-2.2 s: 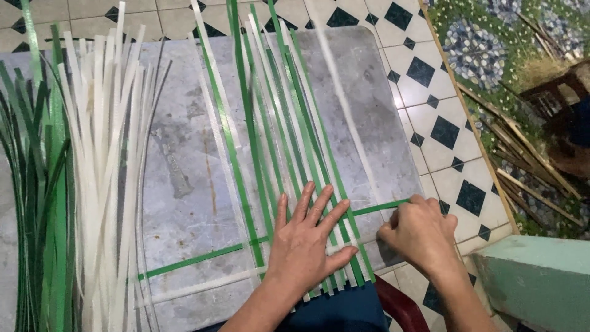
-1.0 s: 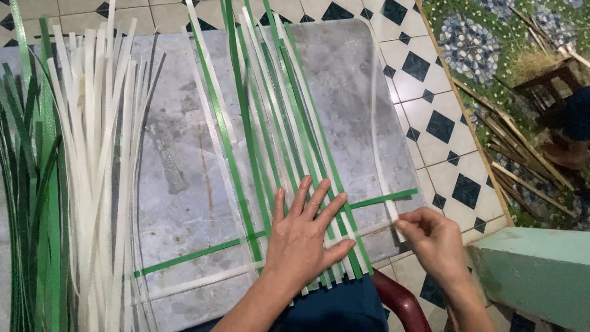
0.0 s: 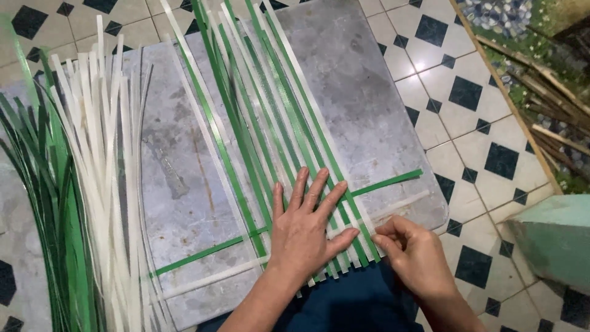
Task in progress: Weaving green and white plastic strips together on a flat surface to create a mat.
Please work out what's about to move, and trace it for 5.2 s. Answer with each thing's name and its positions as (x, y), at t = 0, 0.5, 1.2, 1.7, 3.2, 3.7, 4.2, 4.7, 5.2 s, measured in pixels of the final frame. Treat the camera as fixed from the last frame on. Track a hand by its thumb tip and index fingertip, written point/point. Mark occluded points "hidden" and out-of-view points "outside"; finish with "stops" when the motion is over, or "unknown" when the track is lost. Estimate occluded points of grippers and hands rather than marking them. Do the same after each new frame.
left hand: (358, 229)/(346, 182) (360, 228)/(349, 181) (362, 228)/(350, 180) (364, 236)/(351, 181) (340, 237)/(336, 187) (359, 239)/(345, 186) (351, 248)/(340, 187) (341, 247)/(345, 182) (344, 229)/(340, 169)
right hand: (375, 237)/(377, 241) (378, 241)/(377, 224) (350, 211)/(329, 157) (349, 212)/(330, 157) (124, 195)/(131, 218) (117, 184)/(139, 197) (109, 187)/(125, 197) (81, 233)/(91, 240) (84, 231)/(107, 221)

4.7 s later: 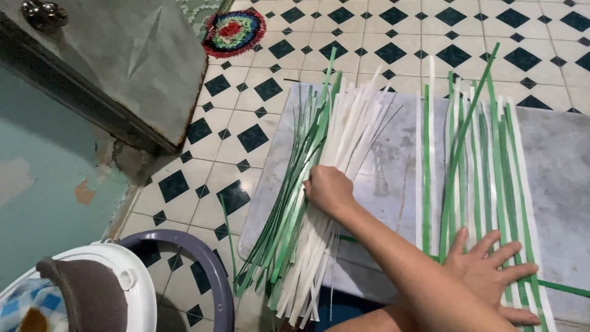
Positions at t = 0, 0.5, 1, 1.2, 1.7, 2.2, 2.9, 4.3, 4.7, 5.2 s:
dark green plastic strip: hidden hidden (314, 187) (322, 183) (356, 184) outside outside (557, 213) (545, 216) (558, 219)
left hand: (535, 309)/(544, 263) (526, 302)/(535, 251) (507, 299)/(511, 247) (508, 297)/(507, 244) (542, 331)/(534, 274) (538, 325)/(543, 271) (551, 321)/(552, 265) stops
right hand: (310, 183)/(313, 190) (308, 183)/(317, 186) (316, 183)/(321, 188) (326, 182)/(324, 190) (376, 191)/(368, 196) outside outside outside outside outside

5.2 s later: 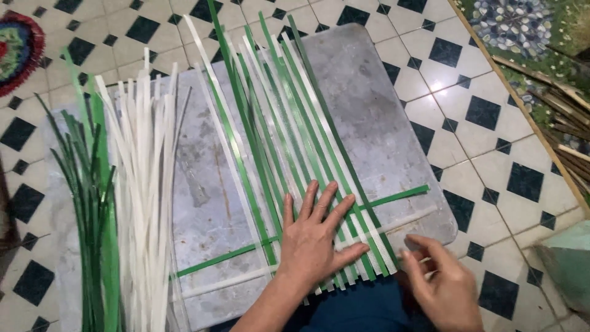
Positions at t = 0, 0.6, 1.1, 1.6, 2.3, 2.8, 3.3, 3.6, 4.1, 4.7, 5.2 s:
left hand: (369, 246)/(355, 195) (370, 245)/(357, 192) (371, 245)/(356, 194) (371, 255)/(356, 194) (372, 248)/(356, 193) (369, 246)/(357, 194) (369, 246)/(362, 199) (374, 254)/(361, 201) (372, 255)/(362, 196) (368, 257)/(364, 205) (366, 260)/(360, 207)
right hand: (405, 256)/(408, 239) (365, 257)/(350, 216) (358, 252)/(319, 172) (353, 246)/(321, 168) (350, 244)/(318, 169) (352, 243)/(321, 164) (352, 244)/(324, 165) (353, 246)/(324, 167) (350, 247)/(320, 167) (365, 149)/(337, 94) (199, 197)/(150, 164)

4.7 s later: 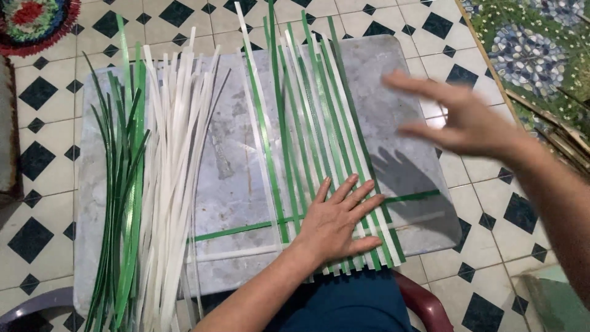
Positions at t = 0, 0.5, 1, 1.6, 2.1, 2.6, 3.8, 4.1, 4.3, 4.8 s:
white plastic strip: hidden hidden hidden (197, 147) (338, 107) (523, 54) (380, 119) (389, 116) (385, 113) (385, 111)
right hand: (401, 137)/(383, 84) (268, 145)/(232, 109) (190, 175)/(201, 180) (188, 155)/(193, 162) (468, 20)/(457, 15) (543, 12)/(514, 39) (376, 105)/(377, 123) (384, 107)/(389, 122) stops

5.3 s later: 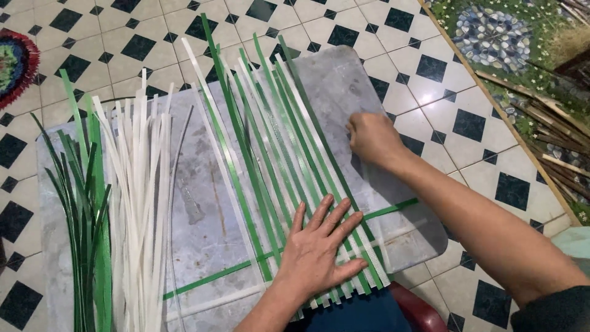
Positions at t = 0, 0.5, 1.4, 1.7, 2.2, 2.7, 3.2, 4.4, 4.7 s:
white plastic strip: (351, 134) (338, 155) (333, 150) (333, 151) (336, 153) (330, 154) stops
bright green plastic strip: hidden hidden hidden hidden hidden hidden (112, 260) (372, 145) (417, 140)
left hand: (367, 262)/(361, 212) (366, 262)/(362, 212) (366, 260)/(361, 210) (367, 262)/(362, 212) (367, 263)/(366, 214) (356, 265)/(347, 207) (372, 252)/(366, 207) (363, 269)/(362, 222) (366, 265)/(363, 218)
right hand: (350, 126)/(356, 136) (357, 161)/(366, 166) (389, 269)/(385, 248) (389, 269)/(387, 248) (390, 269)/(386, 243) (244, 249)/(234, 232) (104, 261)/(130, 259) (370, 155)/(358, 150) (422, 152)/(423, 157)

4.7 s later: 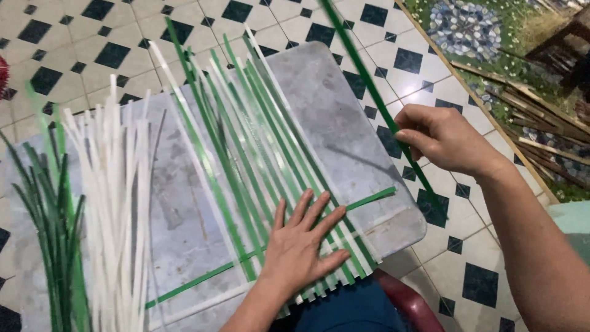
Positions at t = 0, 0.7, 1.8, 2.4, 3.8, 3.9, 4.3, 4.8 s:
bright green plastic strip: (392, 124) (418, 120) (327, 146) (316, 144) stops
right hand: (397, 136)/(398, 141) (416, 136)/(417, 139) (331, 164)/(337, 167) (343, 176)/(348, 170) (386, 254)/(381, 272) (389, 250)/(389, 271) (358, 199)/(369, 215) (144, 245)/(164, 255)

